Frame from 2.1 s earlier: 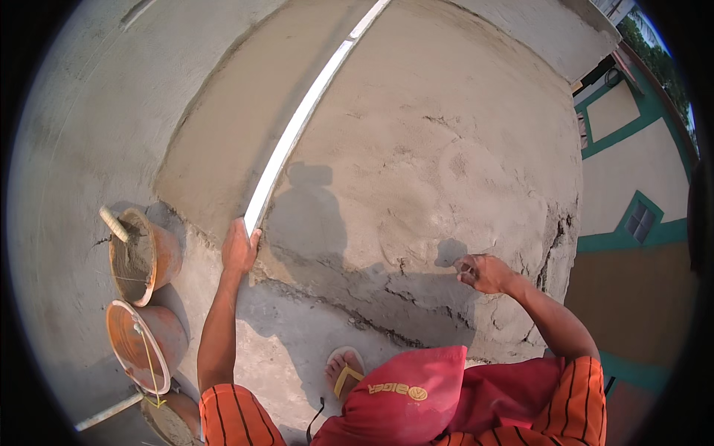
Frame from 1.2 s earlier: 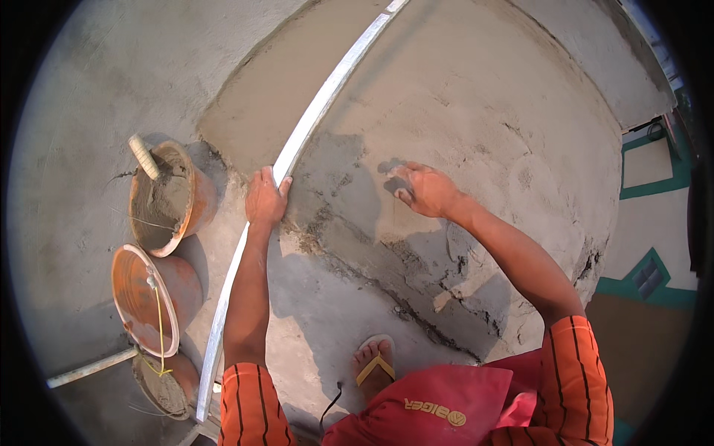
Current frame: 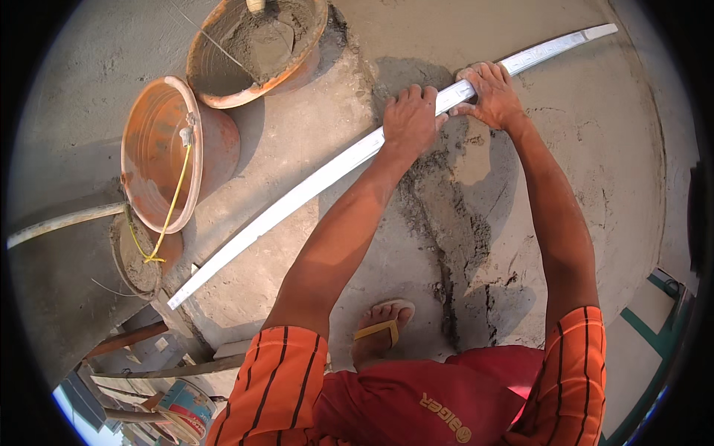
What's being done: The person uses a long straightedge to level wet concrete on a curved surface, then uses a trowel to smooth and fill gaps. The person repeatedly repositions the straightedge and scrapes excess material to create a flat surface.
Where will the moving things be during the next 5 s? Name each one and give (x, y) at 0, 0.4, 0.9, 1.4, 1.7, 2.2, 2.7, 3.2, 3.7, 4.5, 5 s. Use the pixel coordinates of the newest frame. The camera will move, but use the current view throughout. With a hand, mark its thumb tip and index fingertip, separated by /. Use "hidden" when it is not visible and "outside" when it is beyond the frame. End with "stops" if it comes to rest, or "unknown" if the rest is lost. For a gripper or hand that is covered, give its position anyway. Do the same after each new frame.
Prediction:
long aluminum straightedge: (377, 140) (356, 155) (408, 112) (424, 89) (427, 112) (411, 82) (426, 91) (438, 135) (493, 116) (496, 136) (513, 149)
left hand: (456, 119)/(441, 99) (428, 132)/(415, 109) (349, 161)/(338, 139) (357, 140)/(343, 122) (354, 172)/(336, 155) (402, 102)/(385, 90) (417, 112)/(401, 95) (424, 154)/(413, 136) (485, 133)/(475, 115) (486, 152)/(478, 135) (502, 166)/(496, 148)
right hand: (492, 115)/(502, 82) (466, 107)/(475, 75) (431, 119)/(440, 82) (438, 97)/(448, 66) (437, 130)/(446, 94) (489, 125)/(501, 101) (529, 339)/(543, 326) (500, 350)/(514, 340) (466, 371)/(476, 366) (479, 364)/(489, 357) (485, 365)/(493, 358)

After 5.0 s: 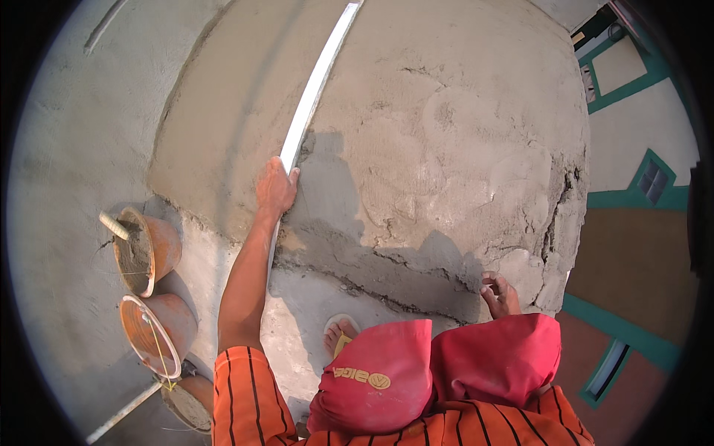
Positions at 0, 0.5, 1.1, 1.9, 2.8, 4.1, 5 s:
long aluminum straightedge: (289, 154) (305, 151) (322, 156) (335, 136) (352, 153) (377, 130) (345, 140)
left hand: (295, 171)/(280, 168) (311, 165)/(295, 161) (327, 177)/(312, 172) (340, 160)/(325, 154) (354, 177)/(338, 169) (381, 146)/(367, 140) (347, 156)/(332, 148)
right hand: (483, 290)/(486, 277) (480, 289)/(482, 278) (480, 290)/(481, 278) (477, 293)/(477, 281) (477, 290)/(477, 278) (494, 301)/(491, 290) (491, 300)/(487, 289)

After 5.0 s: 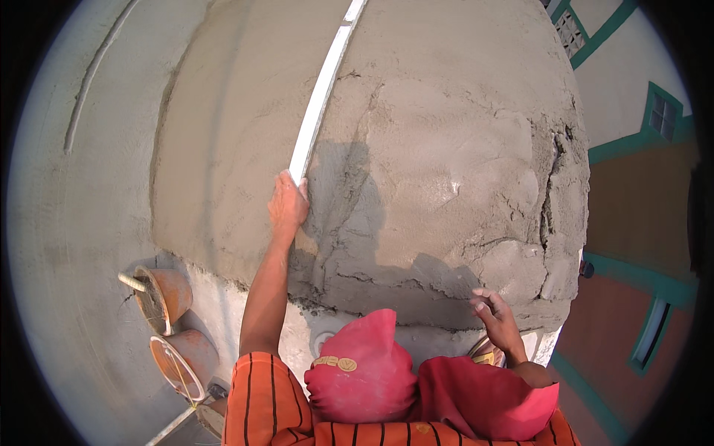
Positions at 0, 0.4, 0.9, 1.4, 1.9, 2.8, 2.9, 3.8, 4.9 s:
long aluminum straightedge: (298, 167) (280, 184) (246, 161) (234, 162) (226, 156) (212, 158) (212, 159) (248, 196) (333, 193)
left hand: (303, 182)/(288, 178) (285, 193)/(270, 192) (253, 172)/(240, 173) (241, 172)/(231, 173) (235, 166)/(225, 170) (218, 166)/(209, 170) (219, 166)/(209, 170) (258, 207)/(245, 206) (336, 211)/(321, 204)
right hand: (478, 304)/(475, 291) (477, 300)/(475, 290) (482, 300)/(480, 291) (473, 296)/(471, 286) (477, 297)/(477, 288) (475, 305)/(477, 298) (476, 303)/(478, 296) (476, 300)/(473, 293) (465, 302)/(461, 293)

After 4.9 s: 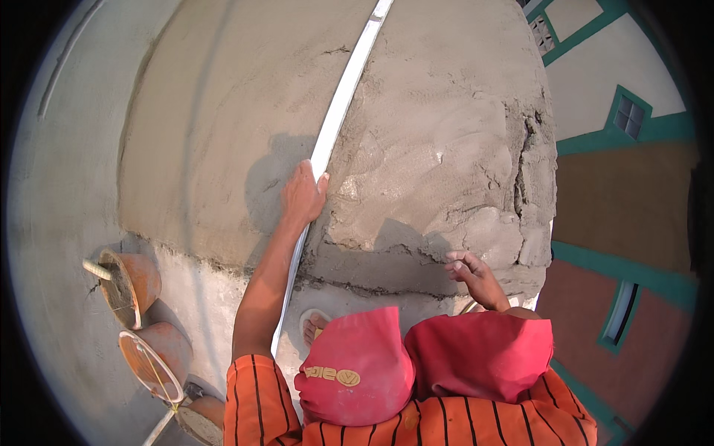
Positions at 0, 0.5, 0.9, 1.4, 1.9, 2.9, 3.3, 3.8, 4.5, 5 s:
long aluminum straightedge: (319, 161) (312, 190) (304, 220) (300, 226) (310, 226) (378, 215) (376, 226) (313, 200) (307, 222) (345, 234)
left hand: (322, 178)/(306, 171) (315, 205)/(301, 200) (289, 300)/(266, 290) (291, 300)/(274, 304) (297, 306)/(280, 308) (336, 319)/(318, 315) (336, 322)/(317, 309) (305, 296)/(286, 288) (312, 271)/(293, 265) (346, 280)/(326, 272)
right hand: (455, 264)/(448, 257) (441, 267)/(435, 256) (348, 146)/(342, 123) (337, 127)/(333, 97) (343, 134)/(345, 104) (405, 163)/(406, 130) (400, 195)/(388, 173) (342, 157)/(324, 135) (332, 128)/(303, 125) (391, 140)/(357, 138)

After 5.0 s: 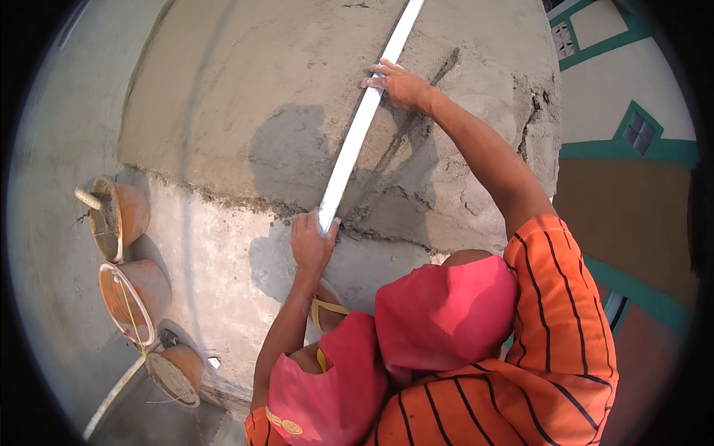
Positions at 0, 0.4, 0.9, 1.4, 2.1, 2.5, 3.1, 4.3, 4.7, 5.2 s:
long aluminum straightedge: (341, 173) (350, 182) (353, 168) (343, 176) (354, 161) (351, 168) (364, 194) (416, 100) (414, 93) (385, 61)
left hand: (336, 222)/(317, 211) (339, 220)/(324, 211) (327, 220)/(317, 205) (321, 226)/(313, 210) (326, 236)/(310, 211) (324, 237)/(313, 212) (338, 254)/(327, 229) (412, 115)/(408, 93) (408, 106)/(406, 83) (383, 77)/(373, 56)
right hand: (397, 89)/(364, 84) (389, 121)/(370, 108) (350, 237)/(342, 234) (364, 194)/(360, 187) (376, 143)/(376, 125) (360, 129)/(366, 121) (379, 150)/(383, 136) (479, 260)/(483, 248) (474, 297)/(478, 285) (469, 300)/(472, 287)

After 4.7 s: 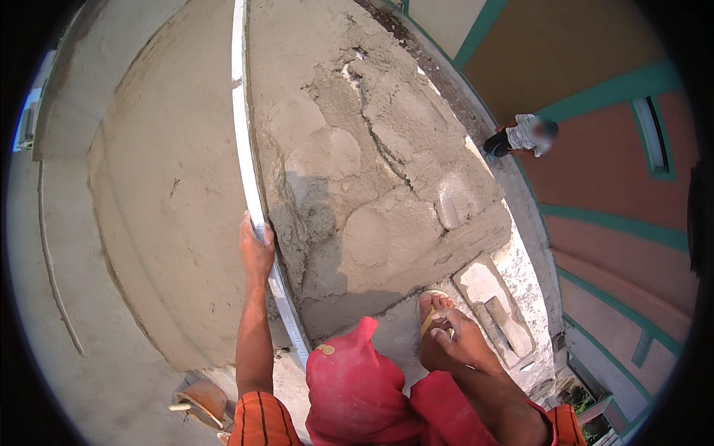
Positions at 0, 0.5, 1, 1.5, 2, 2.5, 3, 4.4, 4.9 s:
long aluminum straightedge: (255, 210) (222, 205) (226, 174) (239, 175) (252, 181) (263, 189) (273, 190) (289, 158) (291, 157)
left hand: (262, 225)/(243, 211) (232, 218)/(214, 210) (235, 181)/(218, 175) (250, 187)/(234, 180) (260, 191)/(246, 183) (273, 192)/(255, 182) (283, 197)/(265, 185) (295, 165)/(280, 154) (299, 164)/(282, 153)
right hand: (437, 332)/(438, 315) (437, 334)/(439, 316) (449, 335)/(451, 321) (455, 336)/(457, 323) stops

